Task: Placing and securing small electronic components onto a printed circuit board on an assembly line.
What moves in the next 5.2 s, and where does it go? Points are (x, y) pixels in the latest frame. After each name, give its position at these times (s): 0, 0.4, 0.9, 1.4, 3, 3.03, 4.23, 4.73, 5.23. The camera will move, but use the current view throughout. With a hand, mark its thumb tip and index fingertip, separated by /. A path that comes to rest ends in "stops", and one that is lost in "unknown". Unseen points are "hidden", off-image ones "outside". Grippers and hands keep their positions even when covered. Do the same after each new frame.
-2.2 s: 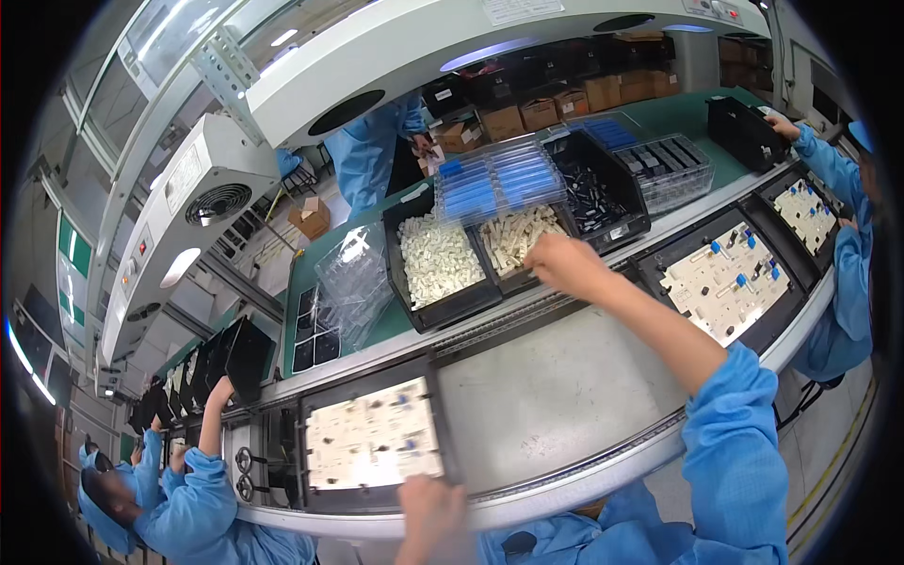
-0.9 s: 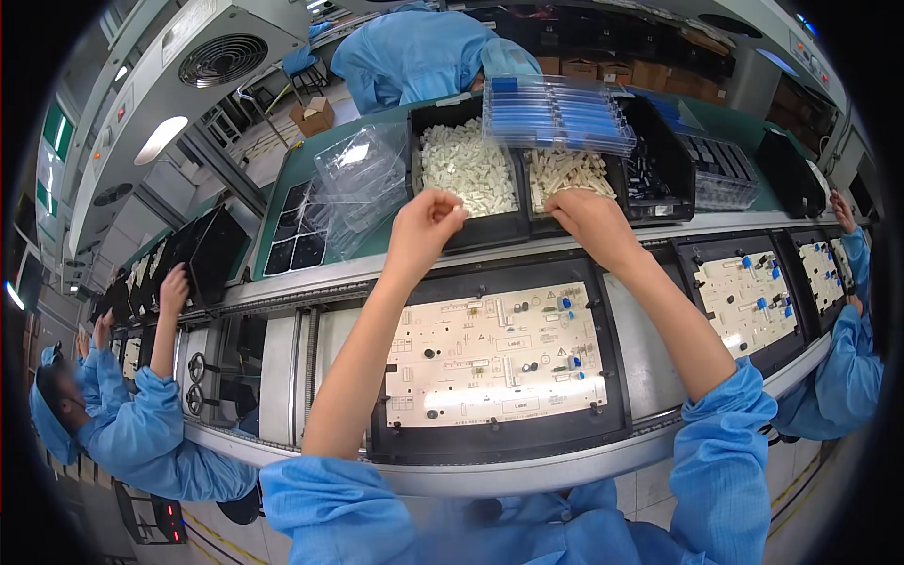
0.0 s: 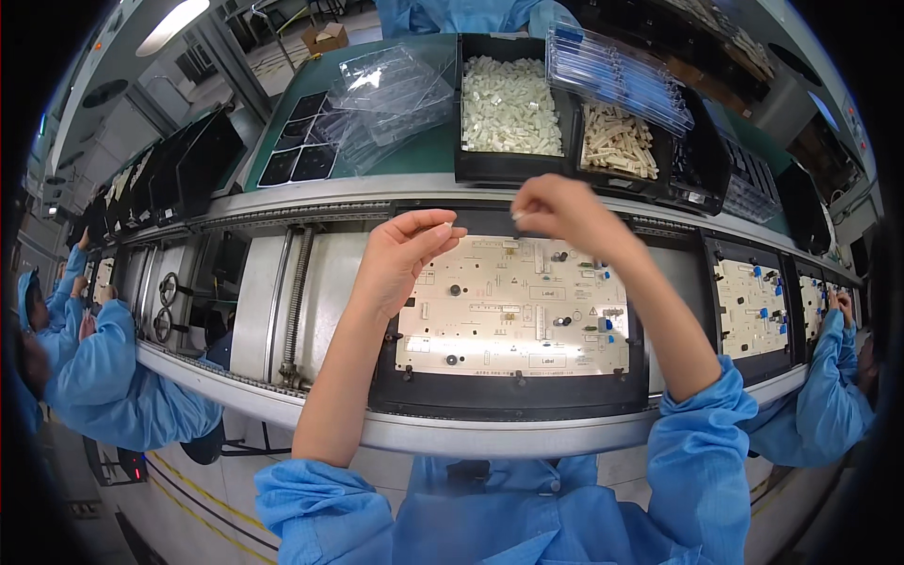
small white connectors: (452, 225) (450, 225) (456, 234) (490, 281) hidden hidden hidden (503, 351) hidden
long beige connector: (518, 216) (481, 236) (476, 237) (500, 242) stops
beige connectors: hidden hidden hidden hidden (611, 171) (610, 171) hidden (560, 280) (549, 282)
left hand: (445, 228)/(451, 215) (444, 228)/(449, 215) (454, 238)/(457, 226) (485, 293)/(480, 284) (481, 290)/(504, 285) (486, 273)/(507, 268) (498, 334)/(506, 322) (499, 361)/(499, 343) (503, 373)/(525, 347)
right hand: (521, 220)/(523, 210) (494, 239)/(486, 231) (491, 239)/(484, 226) (581, 160)/(586, 151) (616, 176)/(620, 167) (612, 178)/(616, 169) (522, 303)/(517, 284) (560, 287)/(556, 276) (560, 287)/(554, 278)

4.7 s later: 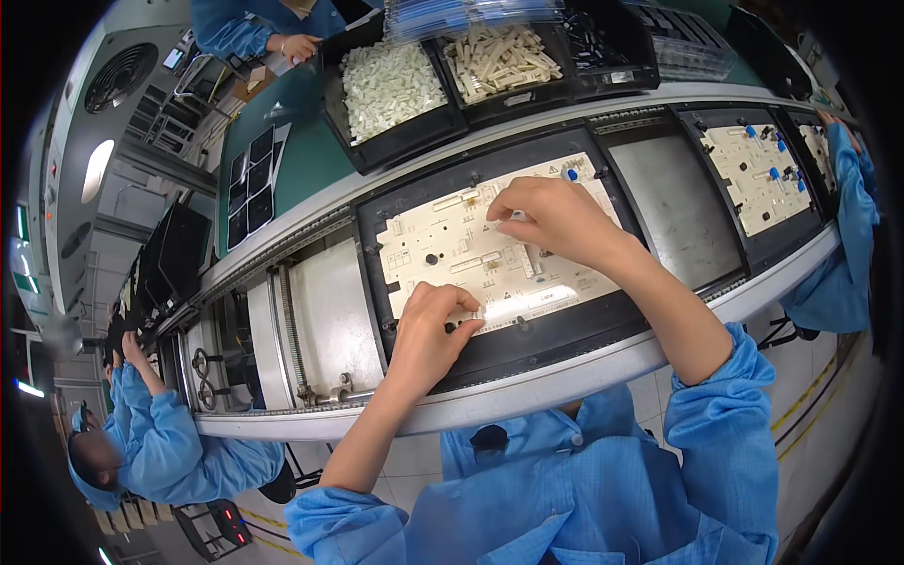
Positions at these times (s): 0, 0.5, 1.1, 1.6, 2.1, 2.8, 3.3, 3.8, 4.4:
black cylindrical capacitor: hidden hidden hidden hidden hidden (449, 229) (441, 232) (462, 202) (484, 192)
left hand: (478, 326)/(469, 307) (484, 337)/(494, 303) (500, 305)/(481, 247) (453, 253)/(449, 234) (463, 249)/(463, 238) (473, 252)/(463, 209) (447, 247)/(451, 220) (453, 209)/(454, 199) (471, 197)/(476, 185)
right hand: (508, 227)/(501, 217) (505, 227)/(498, 220) (595, 175)/(620, 184) (580, 68)/(580, 58) (589, 59)/(584, 51) (479, 220)/(480, 233) (493, 209)/(476, 210) (525, 174)/(505, 156) (528, 164)/(510, 152)

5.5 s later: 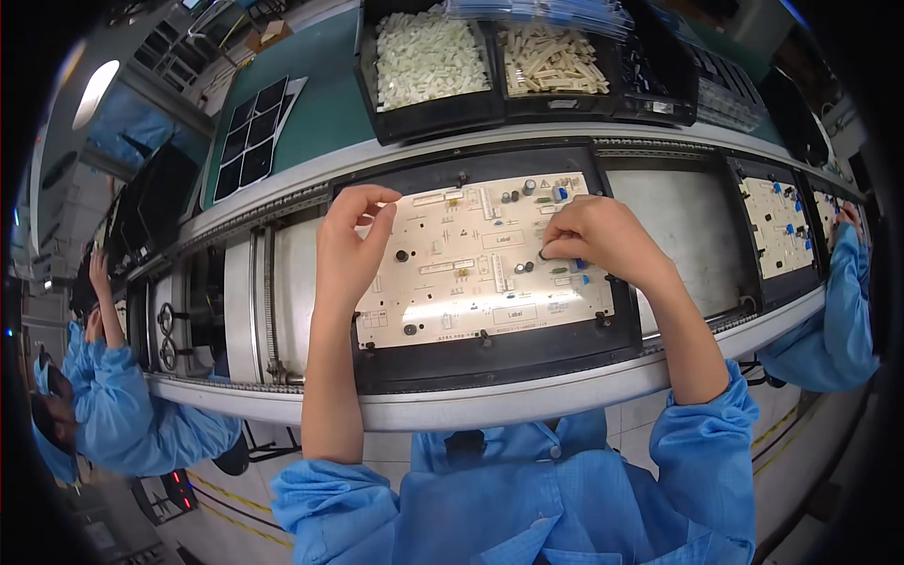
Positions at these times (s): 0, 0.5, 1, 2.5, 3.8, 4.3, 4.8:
black rectangular component: hidden hidden hidden (616, 162) (600, 260) stops
left hand: (388, 208)/(391, 198) (376, 205)/(378, 195) (338, 230)/(335, 212) (317, 226)/(313, 178) (329, 212)/(327, 177) (336, 217)/(337, 179) (333, 224)/(332, 189)
right hand: (554, 256)/(557, 245) (559, 255)/(564, 243) (563, 200)/(557, 190) (619, 171)/(612, 149) (617, 263)/(609, 240) outside outside

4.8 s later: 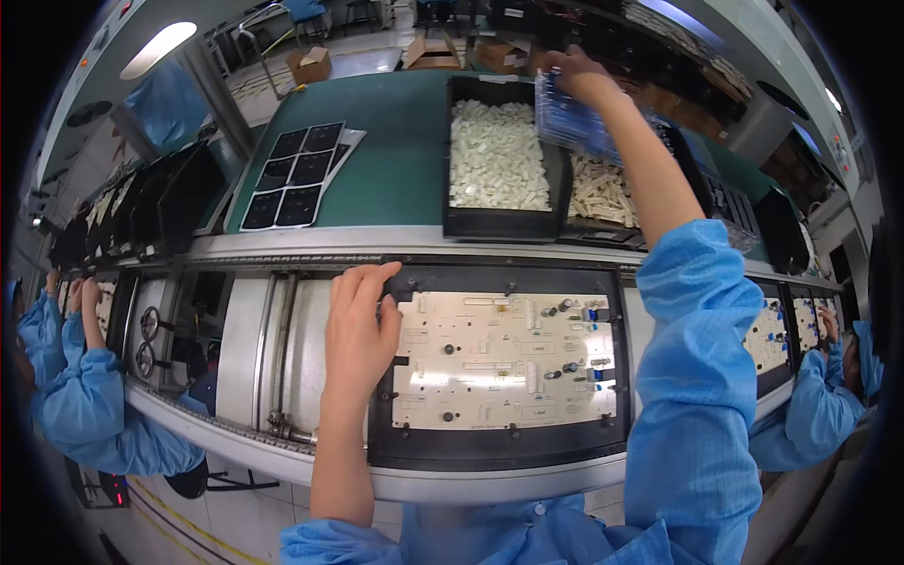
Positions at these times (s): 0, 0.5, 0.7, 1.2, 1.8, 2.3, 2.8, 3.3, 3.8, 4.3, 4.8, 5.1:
blue box capacitor: hidden (590, 231) (581, 346) (564, 311) (561, 309) (578, 317) (605, 322) stops
blue box capacitor: hidden hidden hidden (566, 336) (566, 336) (566, 336) (541, 364) (545, 362) (547, 360) (551, 361) (549, 362) (730, 355)
small blue component: hidden hidden hidden (572, 321) (589, 322) (592, 320) (575, 326) (601, 379) (606, 381) (755, 367) stops
left hand: (389, 298)/(398, 266) (418, 296)/(432, 270) (523, 337)/(533, 311) (521, 307)/(522, 290) (517, 303)/(521, 286) (535, 317)/(539, 294) (526, 368)/(529, 350) (530, 368)/(535, 351) (534, 369)/(540, 351) (541, 373)/(548, 354) (544, 374)/(551, 355) (521, 344)/(523, 320)
right hand: (567, 79)/(551, 64) (594, 228)/(584, 208) (575, 342)/(563, 330) (588, 332)/(585, 317) (606, 332)/(605, 318) (605, 336)/(606, 319) (591, 340)/(594, 325) (624, 391)/(627, 376) (619, 392)/(626, 372) (600, 332)/(604, 315) stops

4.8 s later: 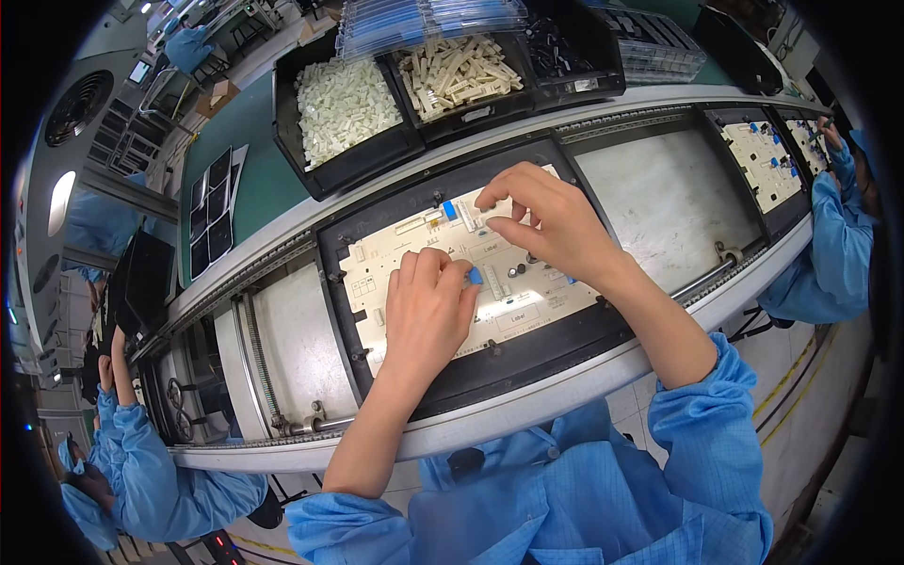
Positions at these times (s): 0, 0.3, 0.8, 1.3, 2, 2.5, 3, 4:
circuit board in black carrier: (473, 268) (473, 268) (476, 273) (676, 183) stops
blue box capacitor: (475, 275) (703, 190) (703, 190) (703, 190) (703, 190) (703, 190) (703, 190) hidden
left hand: (471, 291)/(466, 268) (423, 271)/(410, 246) (345, 275)/(335, 307) (454, 339)/(449, 320) (446, 348)/(444, 320) (447, 346)/(445, 317) (457, 351)/(453, 324) (509, 382)/(529, 381)
right hand: (497, 224)/(487, 203) (499, 220)/(489, 200) (495, 232)/(485, 217) (471, 323)/(465, 309) (537, 275)/(546, 247) (528, 267)/(531, 239) (517, 330)/(509, 309) (543, 317)/(529, 296)

